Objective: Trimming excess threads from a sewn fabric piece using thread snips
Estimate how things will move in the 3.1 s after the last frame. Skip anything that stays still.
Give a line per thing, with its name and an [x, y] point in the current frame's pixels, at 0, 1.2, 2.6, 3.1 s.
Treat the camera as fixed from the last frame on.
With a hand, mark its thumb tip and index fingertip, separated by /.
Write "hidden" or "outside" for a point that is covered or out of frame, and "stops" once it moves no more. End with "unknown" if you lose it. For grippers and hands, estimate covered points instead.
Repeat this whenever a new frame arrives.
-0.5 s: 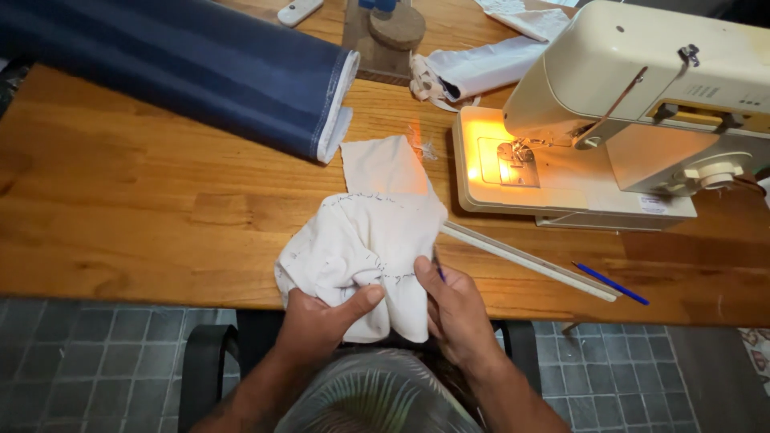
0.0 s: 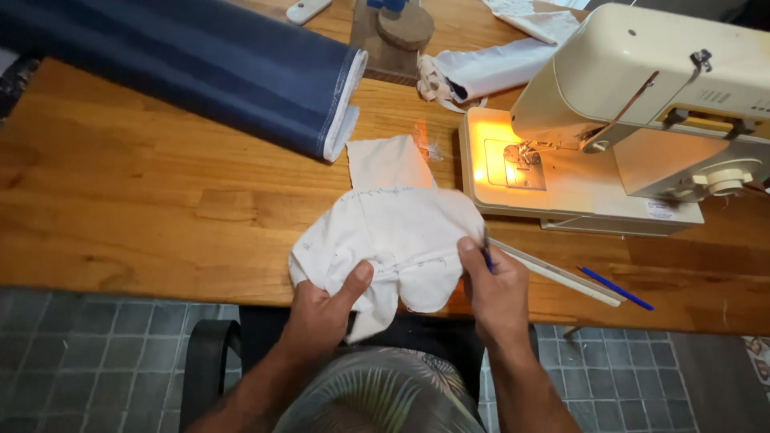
white fabric piece with dark stitching: [383, 250] [362, 250] stops
dark thread snips: [487, 251] [410, 307] stops
left hand: [365, 268]/[361, 239] [392, 282]/[372, 249] [393, 287]/[375, 258] [371, 304]/[388, 286]
right hand: [464, 242]/[482, 277] [403, 320]/[407, 315] [413, 292]/[416, 341] [414, 293]/[422, 339]

